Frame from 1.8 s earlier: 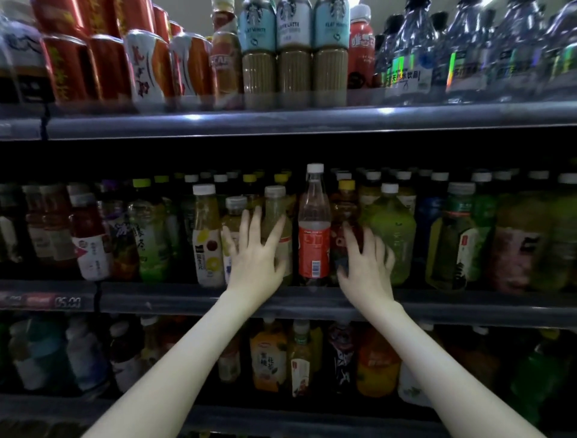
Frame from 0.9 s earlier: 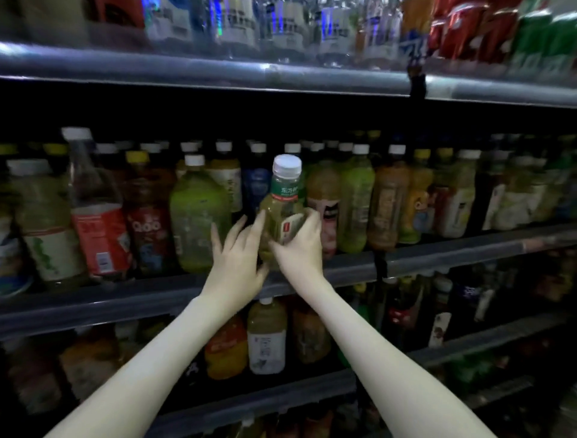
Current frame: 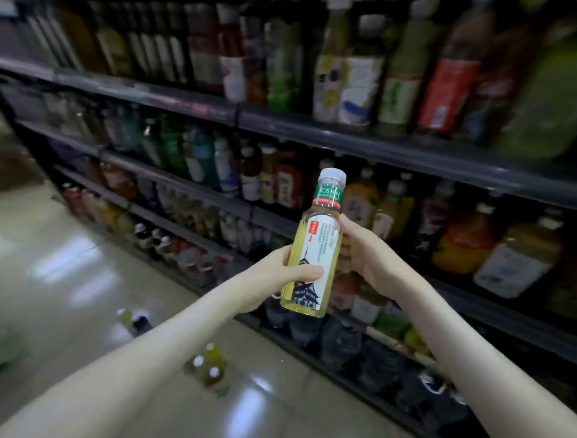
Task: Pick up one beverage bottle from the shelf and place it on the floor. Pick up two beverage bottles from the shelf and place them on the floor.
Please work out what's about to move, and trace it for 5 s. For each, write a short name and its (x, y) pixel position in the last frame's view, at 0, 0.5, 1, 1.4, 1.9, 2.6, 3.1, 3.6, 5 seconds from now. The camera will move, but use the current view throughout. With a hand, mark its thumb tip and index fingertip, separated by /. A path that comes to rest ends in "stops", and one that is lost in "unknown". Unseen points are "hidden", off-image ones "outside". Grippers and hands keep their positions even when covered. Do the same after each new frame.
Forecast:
yellow tea bottle with pagoda label: (314, 248) (138, 216) (87, 96) (43, 41) (67, 26) (97, 35) (90, 32) (83, 32) hidden
left hand: (327, 274)/(324, 259) (159, 236)/(163, 225) (106, 126)/(105, 108) (58, 61)/(73, 62) (111, 60)/(108, 49) (122, 62)/(118, 54) (117, 60)/(102, 41) (142, 78)/(148, 62) outside
right hand: (334, 214)/(313, 232) (141, 202)/(147, 209) (84, 102)/(101, 98) (54, 50)/(84, 49) (90, 38)/(109, 32) (115, 50)/(124, 46) (116, 57)/(119, 45) (139, 77)/(150, 63) unknown

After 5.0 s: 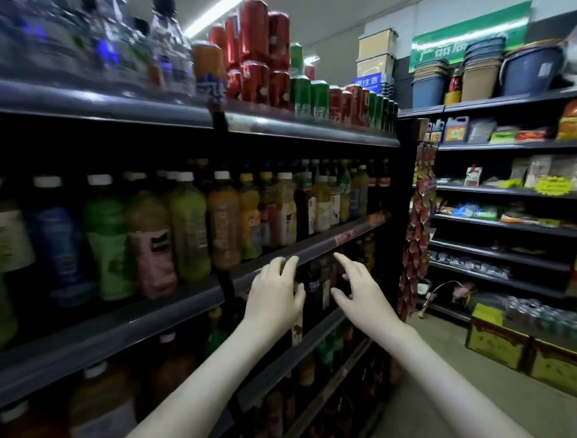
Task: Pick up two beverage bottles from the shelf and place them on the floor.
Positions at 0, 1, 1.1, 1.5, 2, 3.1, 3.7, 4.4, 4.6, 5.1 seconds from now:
dark tea bottle with crane label: (305, 206) (305, 206) (305, 206) (316, 210) (337, 259) (333, 336) outside hidden hidden hidden
yellow tea bottle with leafy branch label: hidden (328, 281) (328, 281) (328, 281) (328, 281) (350, 286) outside hidden hidden hidden
left hand: (303, 278)/(295, 247) (295, 225)/(294, 204) (294, 227)/(292, 208) (313, 221)/(302, 203) (355, 269)/(340, 252) (347, 333)/(327, 331) outside unknown
right hand: (331, 283)/(334, 248) (302, 210)/(298, 186) (302, 211)/(297, 189) (324, 214)/(320, 205) (346, 264)/(346, 250) (349, 297)/(341, 280) outside unknown

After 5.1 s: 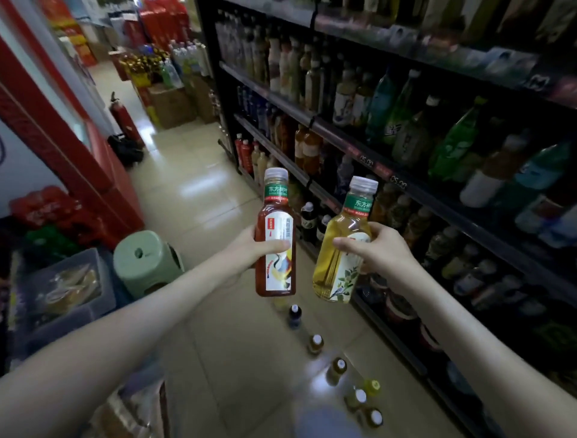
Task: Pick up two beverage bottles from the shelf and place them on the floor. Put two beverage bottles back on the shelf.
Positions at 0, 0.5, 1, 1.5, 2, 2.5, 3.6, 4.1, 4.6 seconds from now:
dark tea bottle with crane label: (276, 237) (261, 95) (289, 31) outside outside outside outside outside outside
yellow tea bottle with leafy branch label: (344, 244) (302, 115) (317, 53) (376, 13) (417, 26) (395, 42) outside outside outside
left hand: (293, 250)/(285, 233) (273, 111)/(270, 103) (298, 48)/(307, 41) (339, 12)/(353, 5) (372, 1)/(400, 18) (361, 2)/(381, 17) outside outside (426, 3)/outside
right hand: (332, 242)/(344, 232) (290, 104)/(307, 109) (305, 43)/(326, 43) (359, 0)/outside (406, 9)/(419, 14) (372, 36)/(419, 16) outside outside outside

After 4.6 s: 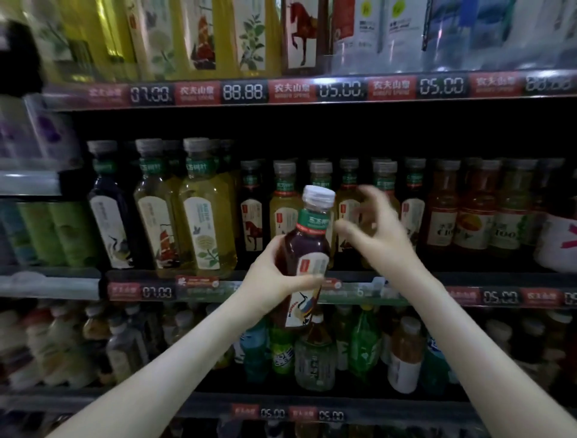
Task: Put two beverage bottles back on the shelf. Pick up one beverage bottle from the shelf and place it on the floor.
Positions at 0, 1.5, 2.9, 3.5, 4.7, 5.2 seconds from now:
dark tea bottle with crane label: (306, 257) (419, 216) (422, 207) stops
left hand: (326, 277)/(307, 241) (389, 244)/(380, 198) outside outside outside outside
right hand: (334, 224)/(350, 189) (403, 215)/(422, 190) outside outside outside outside

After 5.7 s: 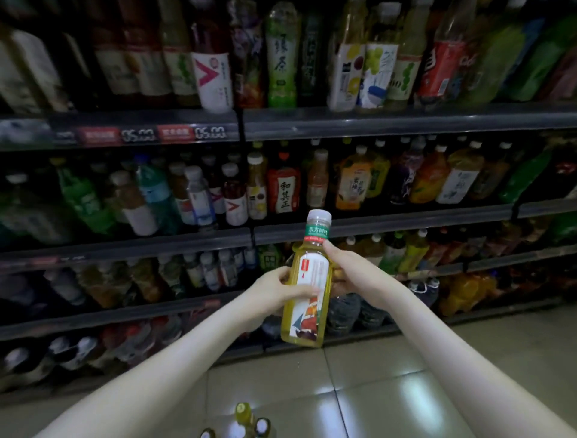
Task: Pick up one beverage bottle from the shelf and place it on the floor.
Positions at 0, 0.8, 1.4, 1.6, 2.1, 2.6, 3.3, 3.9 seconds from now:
yellow tea bottle with sailing ship label: (308, 282) outside outside outside outside outside outside hidden
left hand: (322, 295)/(309, 279) (25, 252)/outside outside outside outside outside (126, 110)/(119, 65) (372, 127)/(373, 85)
right hand: (320, 241)/(305, 262) outside/(36, 206) outside outside outside outside (134, 103)/(133, 66) (410, 135)/(433, 97)

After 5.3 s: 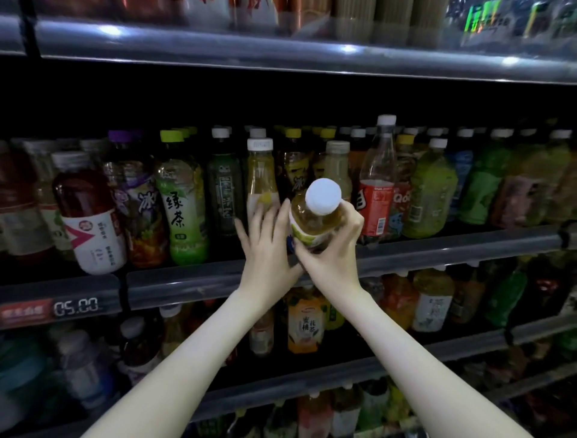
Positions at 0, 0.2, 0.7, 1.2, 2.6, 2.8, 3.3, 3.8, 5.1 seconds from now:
Cha Pi tea bottle with green grape label: (316, 217) (322, 231) (349, 281) (340, 343) (298, 209) (294, 202) (300, 203) (301, 198) hidden
clear soda bottle with red label: (378, 182) (378, 182) (378, 182) (378, 182) (378, 182) (378, 182) (378, 182) (382, 181) outside
left hand: (306, 252)/(285, 200) (324, 251)/(300, 210) (352, 310)/(345, 264) (345, 350)/(340, 337) (281, 225)/(263, 181) (297, 224)/(272, 170) (304, 224)/(275, 173) (316, 237)/(315, 187) (576, 204)/outside
right hand: (297, 240)/(332, 201) (301, 251)/(344, 209) (331, 300)/(369, 243) (330, 321)/(335, 308) (281, 219)/(301, 174) (284, 201)/(298, 163) (308, 193)/(317, 163) (347, 190)/(391, 157) outside

